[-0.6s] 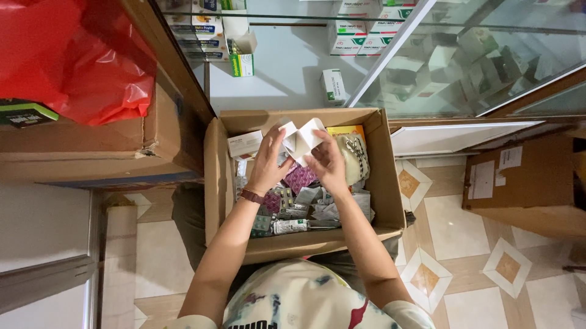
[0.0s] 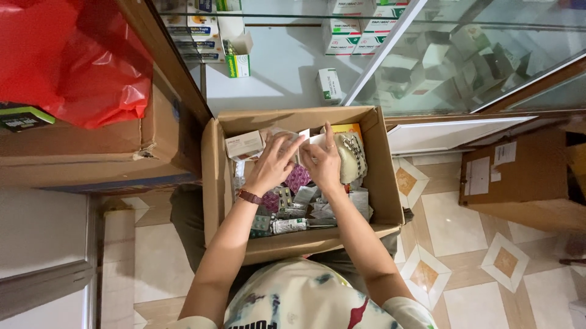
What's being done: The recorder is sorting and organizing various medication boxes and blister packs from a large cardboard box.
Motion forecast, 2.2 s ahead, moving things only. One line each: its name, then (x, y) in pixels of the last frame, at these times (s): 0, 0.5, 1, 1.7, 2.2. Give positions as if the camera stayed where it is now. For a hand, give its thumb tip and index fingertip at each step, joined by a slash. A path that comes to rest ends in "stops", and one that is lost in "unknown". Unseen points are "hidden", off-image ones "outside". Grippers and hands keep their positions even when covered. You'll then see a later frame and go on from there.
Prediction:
small open white medicine carton: (298, 146) (298, 144) (293, 134) stops
flat white packet: hidden (318, 141) (339, 128) (336, 127) (329, 127)
left hand: (293, 163)/(303, 137) (289, 158)/(304, 141) (291, 152)/(277, 122) stops
right hand: (303, 154)/(304, 145) (300, 152)/(303, 144) (355, 133)/(350, 134) (352, 124)/(360, 115) (310, 139)/(297, 131)

